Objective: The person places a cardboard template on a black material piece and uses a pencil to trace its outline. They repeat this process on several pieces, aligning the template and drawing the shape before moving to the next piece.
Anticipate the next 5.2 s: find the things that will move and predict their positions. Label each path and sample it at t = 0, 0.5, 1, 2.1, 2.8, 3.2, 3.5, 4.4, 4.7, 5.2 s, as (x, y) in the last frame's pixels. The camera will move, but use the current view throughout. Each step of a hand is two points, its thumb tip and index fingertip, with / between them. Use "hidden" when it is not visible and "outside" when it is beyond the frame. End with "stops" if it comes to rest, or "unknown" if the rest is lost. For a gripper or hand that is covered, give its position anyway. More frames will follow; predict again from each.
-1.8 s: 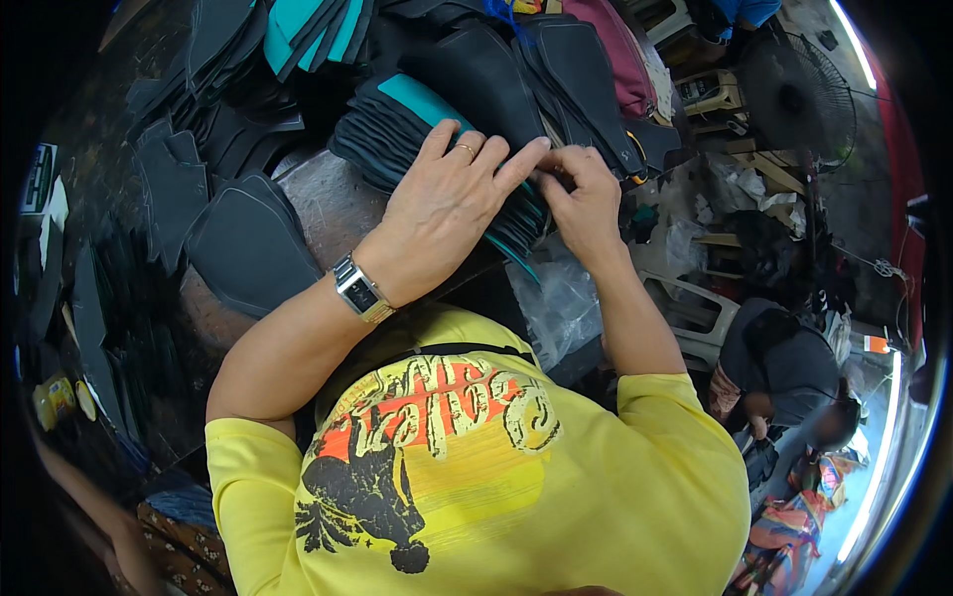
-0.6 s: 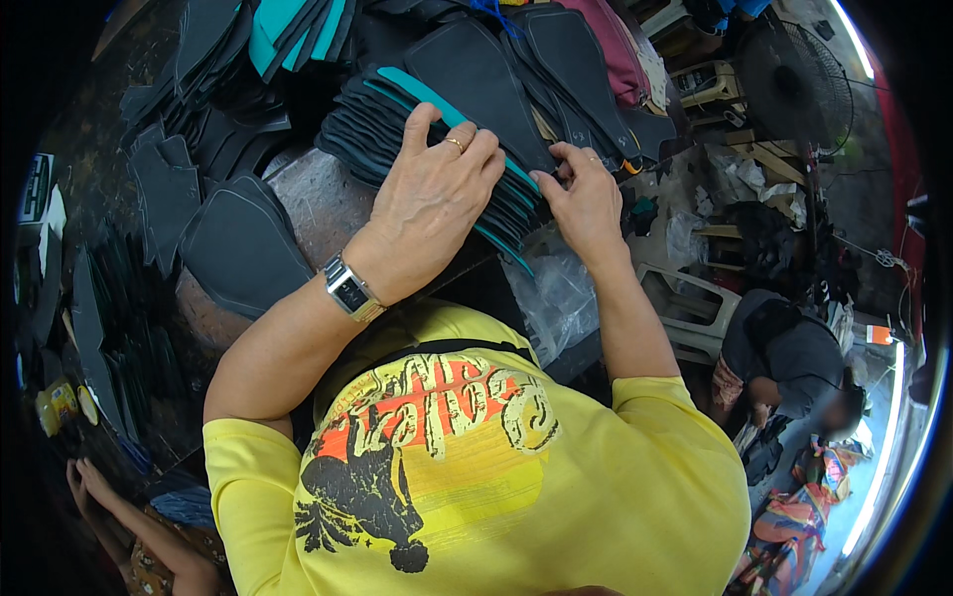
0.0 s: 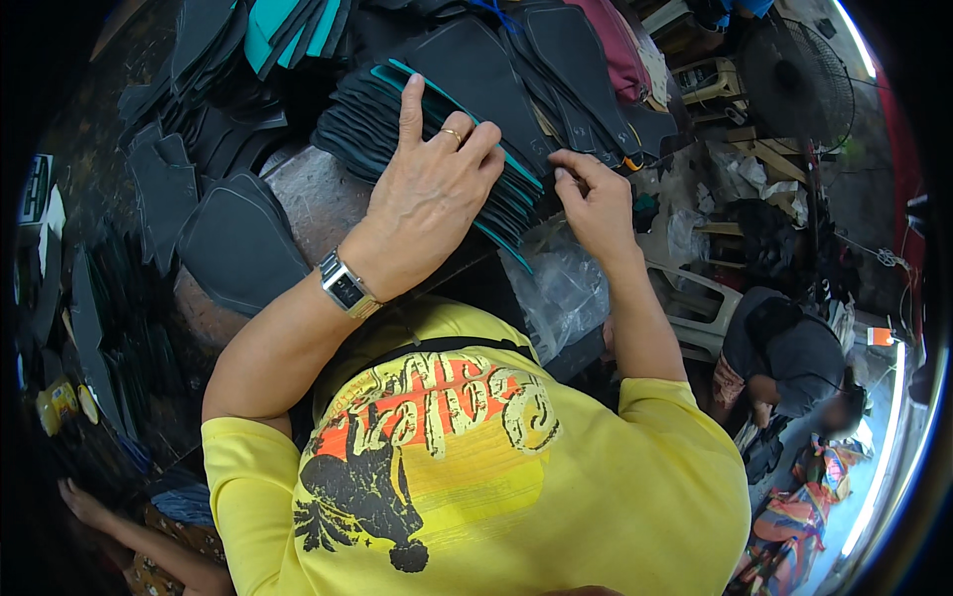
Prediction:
thick stack of black pieces with teal backing: (396, 139) (396, 140) (423, 92) (457, 113) stops
small stack of traced black pieces: (243, 243) (243, 243) (243, 243) (243, 243) (245, 271) (245, 275) (247, 271) (265, 255) (267, 254) (257, 250)
thin gold pencil: hidden hidden hidden hidden (350, 277) (360, 265) (367, 239) hidden hidden hidden
left hand: (469, 178)/(485, 154) (470, 177)/(484, 157) (467, 184)/(510, 135) (225, 343)/(199, 319) (327, 324)/(311, 318) (326, 328)/(311, 317) (301, 325)/(285, 313) (239, 267)/(184, 224) (228, 273)/(188, 249) (182, 271)/(172, 249)
right hand: (556, 175)/(555, 151) (538, 170)/(547, 157) (514, 217)/(533, 139) (503, 169)/(469, 146) (363, 295)/(332, 256) (379, 295)/(344, 251) (380, 250)/(361, 221) (630, 104)/(627, 96) (618, 119)/(617, 113) (564, 160)/(567, 155)

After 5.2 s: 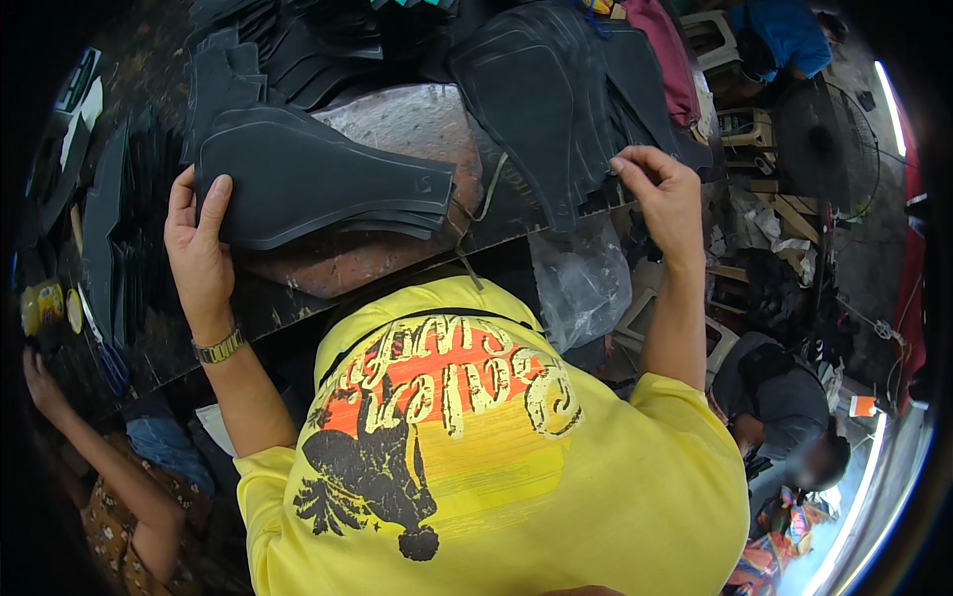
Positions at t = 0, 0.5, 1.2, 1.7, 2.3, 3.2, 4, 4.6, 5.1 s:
small stack of traced black pieces: (305, 179) (315, 181) (288, 178) (339, 187) (312, 211) (347, 186) (557, 184) stops
thin gold pencil: hidden hidden (457, 204) (496, 207) (453, 207) (383, 210) (551, 155) (638, 138) (628, 139)
left hand: (220, 182)/(212, 160) (239, 181)/(230, 158) (203, 191)/(201, 166) (260, 186)/(232, 154) (275, 226)/(233, 191) (372, 263)/(342, 178) (441, 239)/(478, 178) (519, 176)/(586, 130) (536, 194)/(579, 142)
right hand: (615, 164)/(617, 161) (612, 154)/(602, 146) (471, 225)/(478, 217) (491, 231)/(495, 213) (513, 134)/(483, 124) (389, 212)/(393, 192) (673, 163)/(678, 162) (611, 168)/(648, 128) (629, 150)/(645, 124)

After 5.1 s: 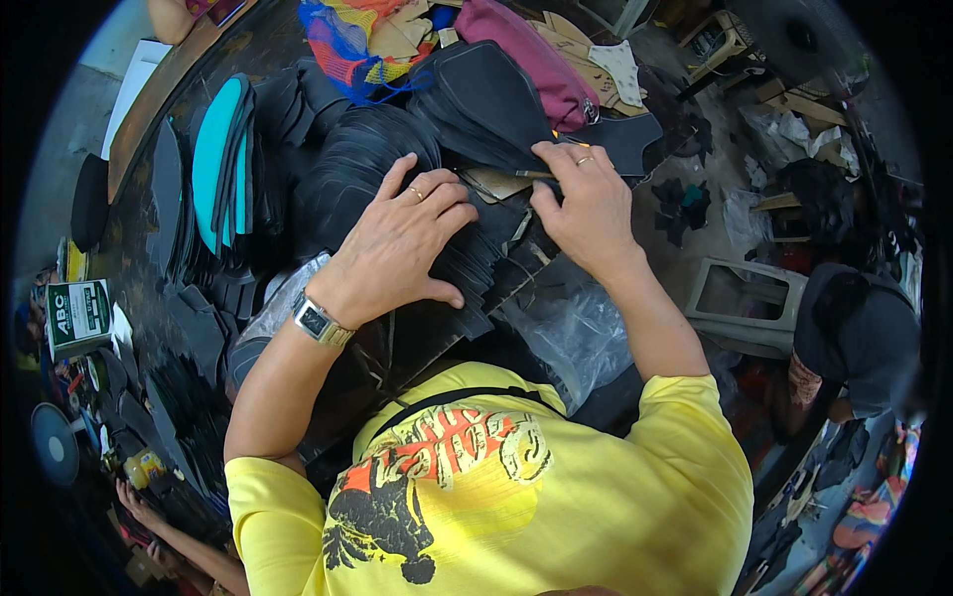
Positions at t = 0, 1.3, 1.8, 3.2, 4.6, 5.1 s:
small stack of traced black pieces: (331, 395) (331, 395) (331, 395) (331, 395) (270, 395) (213, 397)
thin gold pencil: (530, 174) hidden hidden hidden (362, 223) (423, 166)
stack of black and teal cut pieces: (484, 107) (530, 77) (477, 111) (473, 135) stops
brown cardboard template with writing: (494, 183) hidden (346, 311) (339, 356) (330, 258) (372, 183)
second brown cardboard template: hidden hidden (362, 347) (327, 372) (470, 92) (470, 92)
left hand: (455, 292)/(470, 219) (474, 124)/(499, 114) (292, 345)/(299, 342) (300, 404)/(305, 375) (297, 378)/(245, 362) (227, 367)/(182, 344)
right hand: (540, 185)/(540, 145) (575, 150)/(575, 114) (534, 195)/(535, 140) (403, 334)/(401, 329) (367, 250)/(359, 239) (421, 191)/(408, 179)

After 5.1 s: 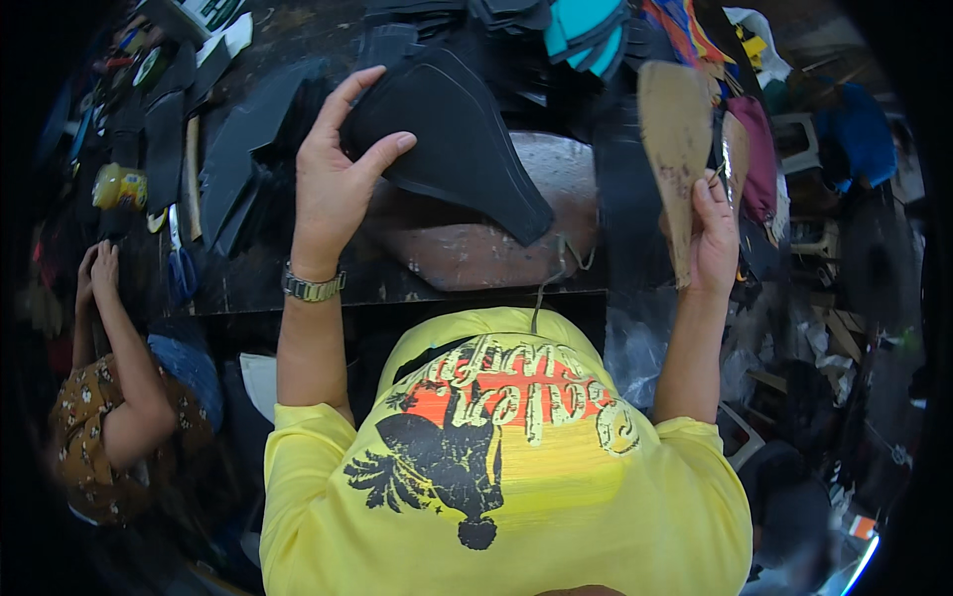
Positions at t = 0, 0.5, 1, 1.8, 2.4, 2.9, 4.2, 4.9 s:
small stack of traced black pieces: (447, 142) (639, 192) (647, 198) (640, 194) stops
thin gold pencil: (715, 174) (786, 186) (760, 192) (761, 181) hidden hidden hidden hidden
brown cardboard template with writing: (676, 149) (770, 152) (734, 156) (723, 157) (508, 219) (487, 220) (490, 218) (476, 216)
single black material piece: hidden hidden hidden (639, 188) (454, 213) (469, 229) (477, 223) (468, 218)
left hand: (411, 140)/(384, 76) (605, 166)/(633, 101) (621, 187)/(641, 124) (639, 139)/(644, 128) (407, 188)/(399, 158) (438, 254)/(427, 222) (465, 255)/(458, 199) (450, 251)/(453, 195)
right hand: (700, 184)/(695, 170) (776, 196)/(771, 178) (747, 197)/(745, 181) (748, 190)/(745, 165) (532, 231)/(526, 191) (521, 248)/(513, 213) (519, 260)/(512, 217) (517, 268)/(505, 227)

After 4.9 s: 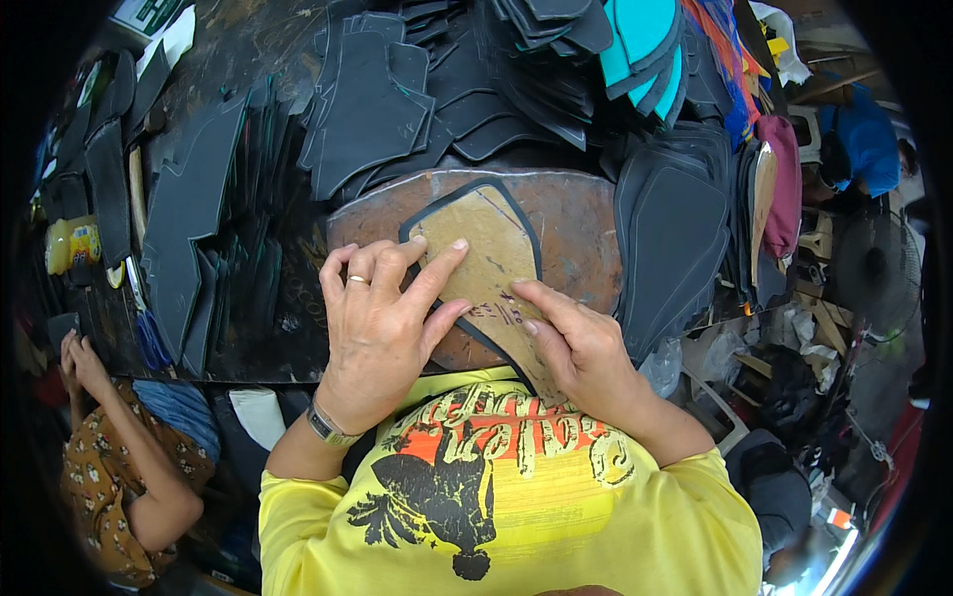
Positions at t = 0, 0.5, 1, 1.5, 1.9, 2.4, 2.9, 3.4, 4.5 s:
thin gold pencil: hidden hidden (657, 221) (496, 234) (490, 219) (489, 222) (488, 224) (478, 210) (550, 173)
brown cardboard template with writing: (484, 268) (479, 264) (485, 244) (485, 239) (481, 240) (481, 240) (480, 241) (476, 238) (499, 242)
single black material piece: (476, 274) (473, 270) (475, 251) (468, 251) (467, 251) (468, 249) (469, 249) (465, 247) (489, 248)
left hand: (455, 308)/(457, 247) (452, 309)/(453, 246) (503, 330)/(511, 273) (534, 342)/(531, 286) (535, 344)/(529, 285) (539, 343)/(533, 287) (537, 342)/(535, 288) (538, 343)/(537, 285) (518, 323)/(513, 254)
right hand: (531, 326)/(519, 281) (525, 323)/(512, 281) (621, 224)/(584, 217) (482, 252)/(472, 243) (477, 241)/(462, 160) (483, 228)/(461, 213) (464, 254)/(459, 239) (454, 242)/(452, 234) (520, 184)/(516, 168)

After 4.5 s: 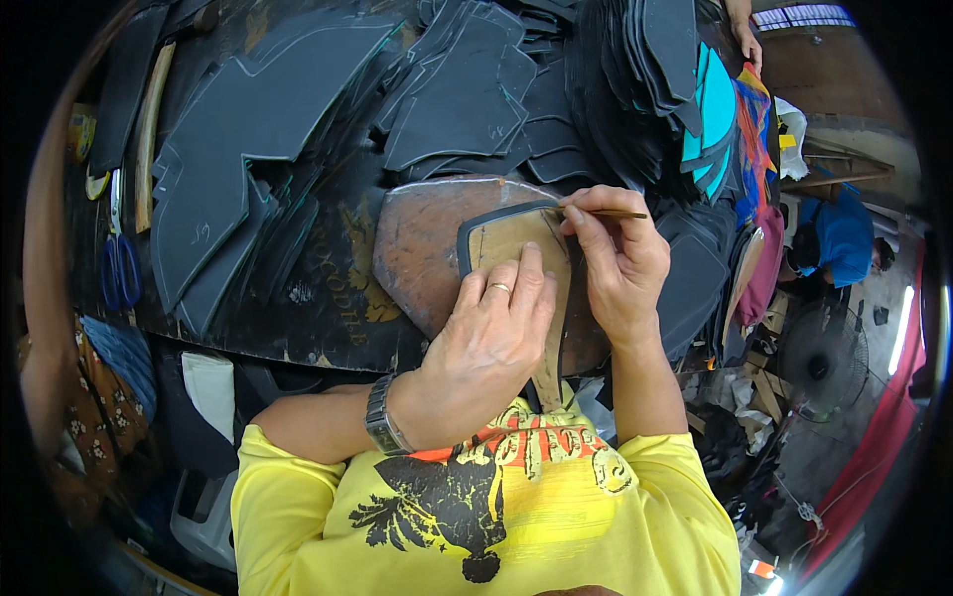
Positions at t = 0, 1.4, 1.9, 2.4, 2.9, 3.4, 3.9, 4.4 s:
thin gold pencil: (603, 213) (636, 278) (631, 262) (610, 271) (592, 286) (596, 275) (636, 265) (633, 256)
brown cardboard template with writing: (529, 261) (525, 280) (530, 286) (520, 292) (521, 287) stops
single black material piece: (521, 264) (522, 282) (527, 289) (514, 297) (514, 292) stops
left hand: (526, 340)/(542, 275) (509, 350)/(534, 284) (488, 327)/(526, 278) (474, 241)/(509, 216) (495, 318)/(503, 222) stops
right hand: (572, 214)/(575, 200) (618, 266)/(610, 251) (614, 261)/(612, 246) (585, 269)/(582, 254) (567, 276)/(569, 263) (575, 271)/(574, 259) (618, 260)/(610, 249) (610, 249)/(602, 237)

